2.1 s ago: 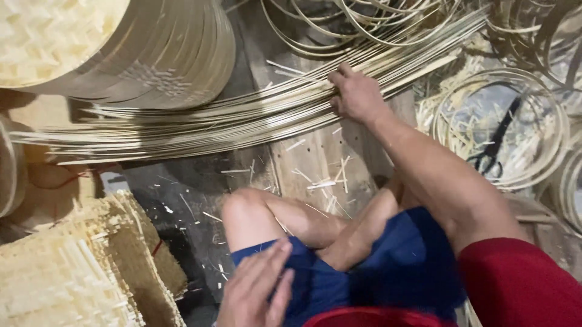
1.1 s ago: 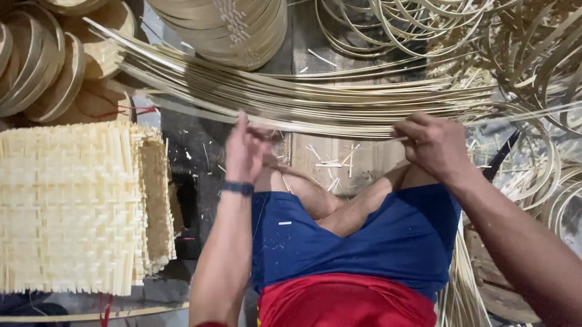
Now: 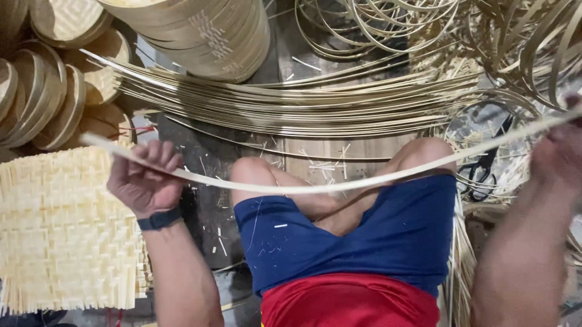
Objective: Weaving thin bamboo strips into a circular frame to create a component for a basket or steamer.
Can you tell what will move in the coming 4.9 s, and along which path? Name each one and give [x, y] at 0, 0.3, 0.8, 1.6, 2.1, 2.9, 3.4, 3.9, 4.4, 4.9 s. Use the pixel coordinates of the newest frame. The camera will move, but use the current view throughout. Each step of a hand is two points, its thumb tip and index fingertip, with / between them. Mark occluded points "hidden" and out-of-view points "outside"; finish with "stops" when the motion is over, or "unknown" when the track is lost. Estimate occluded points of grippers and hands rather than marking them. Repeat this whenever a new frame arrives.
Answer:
flat bamboo hoop strip: [332, 188] [322, 219] [329, 189] [335, 193] [329, 126] [339, 139] [334, 147] [360, 160] [323, 145] [374, 162]
thin bamboo binding strip: [387, 192] [370, 202] [338, 220] [369, 231] [321, 153] [283, 128] [261, 114] [263, 131] [265, 149] [335, 182]
left hand: [106, 151]/[133, 150] [240, 138]/[255, 137] [318, 150]/[319, 162] [325, 175]/[326, 185] [304, 164]/[315, 161] [307, 171]/[313, 176] [311, 173]/[316, 175] [331, 191]/[338, 198] [317, 175]/[324, 171] [332, 194]/[341, 185]
right hand: outside/[569, 100] [385, 133]/[374, 119] [367, 165]/[328, 163] [356, 175]/[357, 170] [349, 167]/[350, 164] [308, 152]/[317, 154] [305, 155]/[308, 137] [361, 137]/[357, 138] [328, 176]/[324, 159] [301, 160]/[307, 169]

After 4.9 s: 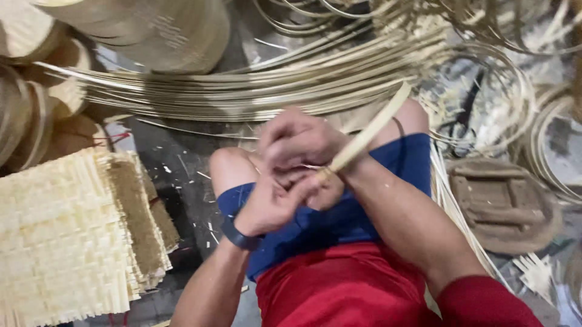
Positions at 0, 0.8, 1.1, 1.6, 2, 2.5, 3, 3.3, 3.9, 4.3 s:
flat bamboo hoop strip: [355, 145] [356, 155] [282, 122] [302, 128] [333, 221] [234, 209] [200, 206] [205, 211] [264, 212] [296, 129]
thin bamboo binding strip: [320, 170] [335, 180] [300, 149] [266, 150] [274, 151] [285, 152] [295, 164] [294, 168] hidden hidden
left hand: [318, 181]/[327, 172] [319, 185]/[330, 182] [294, 166]/[297, 155] [266, 157]/[257, 143] [271, 173]/[272, 171] [277, 157]/[279, 155] [284, 150]/[298, 154] [281, 137]/[298, 154] [300, 138]/[308, 150] [252, 126]/[252, 121]
right hand: [284, 152]/[291, 161] [288, 149]/[282, 156] [306, 156]/[300, 146] [270, 159]/[261, 157] [273, 165]/[271, 163] [303, 147]/[295, 140] [299, 157]/[303, 157] [298, 155]/[302, 156] [302, 159]/[315, 151] [339, 138]/[336, 145]

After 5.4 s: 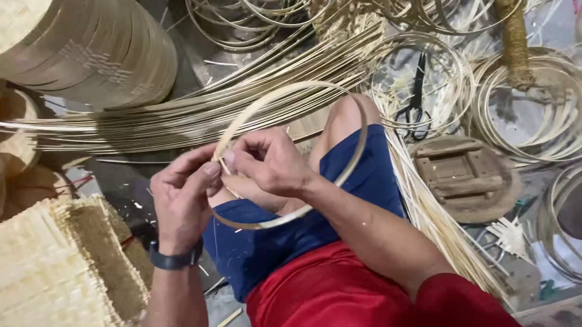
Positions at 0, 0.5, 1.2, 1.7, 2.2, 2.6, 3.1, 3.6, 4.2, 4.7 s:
flat bamboo hoop strip: [289, 154] [285, 147] [276, 197] [279, 196] [287, 158] [463, 58] [430, 68] stops
flat bamboo hoop strip: [155, 163] [155, 163] [155, 163] [155, 163] [155, 163] [239, 159] [243, 122] [298, 139] [174, 219] [140, 223]
left hand: [211, 162]/[211, 144] [208, 155]/[212, 160] [231, 150]/[246, 164] [196, 130]/[230, 172] [220, 131]/[229, 150] [251, 147]/[262, 158] [227, 129]/[230, 129] [87, 201]/[96, 192] [148, 175]/[147, 161] [241, 154]/[248, 172]
right hand: [230, 156]/[237, 171] [227, 168]/[237, 169] [241, 169]/[243, 141] [237, 168]/[252, 145] [321, 79]/[323, 86] [497, 118]/[471, 122] [398, 106]/[398, 101] [490, 83]/[500, 76] [309, 105]/[287, 100] [287, 142]/[255, 161]

